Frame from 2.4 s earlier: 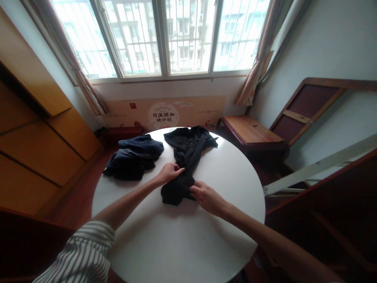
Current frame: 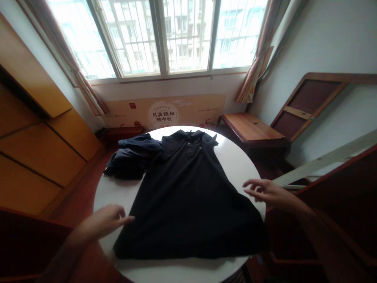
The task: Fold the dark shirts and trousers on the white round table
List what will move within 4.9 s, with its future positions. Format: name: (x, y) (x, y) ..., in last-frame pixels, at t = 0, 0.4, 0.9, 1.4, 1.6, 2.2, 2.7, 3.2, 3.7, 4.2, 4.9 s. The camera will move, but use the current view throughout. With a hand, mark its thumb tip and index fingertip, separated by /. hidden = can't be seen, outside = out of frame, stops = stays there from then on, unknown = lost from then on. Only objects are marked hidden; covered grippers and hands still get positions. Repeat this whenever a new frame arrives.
black polo shirt: (188, 187) (190, 188) (193, 184) (190, 175) stops
left hand: (137, 215)/(129, 221) (174, 139)/(175, 140) (181, 138)/(177, 136) (177, 136)/(174, 128) (183, 148)/(179, 142) (176, 167)/(173, 159) stops
right hand: (243, 192)/(242, 190) (203, 136)/(204, 136) (200, 139)/(202, 135) (198, 135)/(199, 128) (198, 147)/(199, 143) (216, 171)/(221, 162) (217, 171)/(222, 162) (217, 172)/(222, 163) (217, 172)/(222, 163) (218, 173)/(222, 163) (207, 234)/(200, 215)

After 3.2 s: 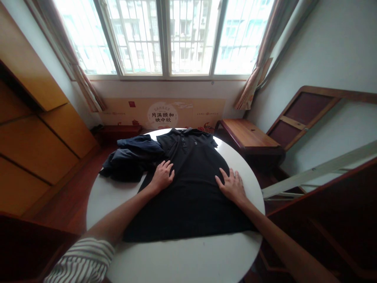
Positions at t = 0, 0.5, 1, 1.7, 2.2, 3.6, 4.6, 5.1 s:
left hand: (174, 171)/(173, 164) (174, 171)/(173, 164) (173, 171)/(173, 164) (173, 171)/(173, 164) (166, 167)/(162, 160) unknown
right hand: (217, 177)/(222, 168) (217, 178)/(222, 169) (217, 178)/(222, 169) (207, 243)/(200, 222) (207, 227)/(197, 221) (165, 260)/(159, 242) (213, 143)/(215, 144) (225, 140)/(226, 136)

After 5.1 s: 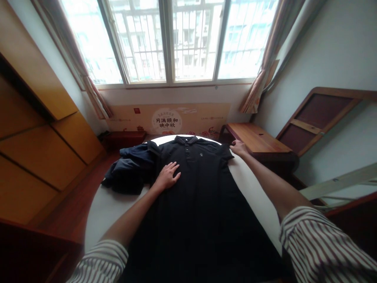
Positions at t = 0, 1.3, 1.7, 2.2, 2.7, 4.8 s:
black polo shirt: (193, 193) (195, 200) (195, 204) (196, 205) (194, 211) (192, 200)
left hand: (180, 174)/(179, 165) outside/(176, 268) (149, 282)/(172, 271) (116, 278)/(127, 281) (149, 182)/(146, 184) (194, 196)/(194, 182)
right hand: (231, 147)/(232, 143) (237, 272)/(224, 261) (254, 277)/(233, 265) (288, 272)/(262, 259) (214, 242)/(212, 239) (229, 149)/(232, 148)

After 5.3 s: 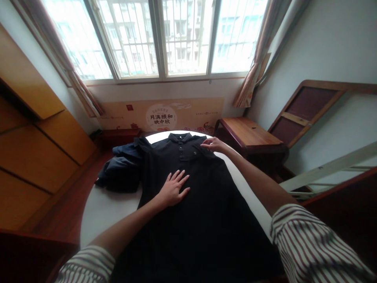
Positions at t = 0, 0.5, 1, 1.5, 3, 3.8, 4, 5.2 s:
black polo shirt: (187, 193) (188, 192) (188, 191) (188, 191) (189, 197) (187, 203) (187, 200) (186, 191)
right hand: (205, 146)/(206, 144) (202, 140)/(206, 140) (205, 137)/(208, 136) (224, 161)/(222, 162) (267, 272)/(246, 271) (179, 212)/(176, 208) (159, 197)/(155, 187) (193, 143)/(192, 146)

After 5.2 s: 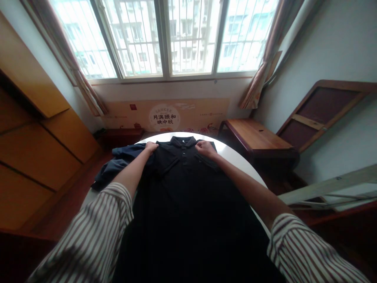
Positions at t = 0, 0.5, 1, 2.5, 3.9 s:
black polo shirt: (187, 198) (187, 195) (188, 194) (192, 204) (192, 209)
left hand: (160, 145)/(158, 146) (159, 144)/(156, 143) (158, 144)/(155, 144) outside outside
right hand: (196, 147)/(194, 149) (198, 139)/(200, 139) (199, 138)/(200, 138) outside outside/(268, 278)

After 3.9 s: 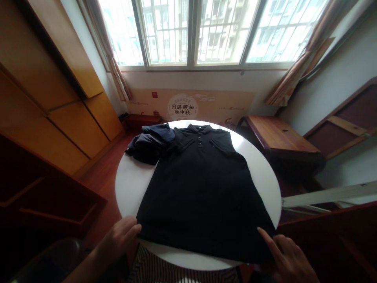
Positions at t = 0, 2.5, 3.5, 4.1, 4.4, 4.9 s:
black polo shirt: (201, 181) (213, 161) (203, 155) (204, 152) (208, 156) (209, 182)
left hand: (135, 227)/(140, 233) (152, 121)/(153, 123) (175, 124)/(173, 124) (164, 167)/(171, 167) (168, 170)/(170, 172) (190, 180)/(194, 181)
right hand: (276, 252)/(257, 227) (297, 152)/(294, 157) (235, 134)/(238, 137) (254, 182)/(243, 177) (265, 188)/(253, 184) (247, 188)/(236, 180)

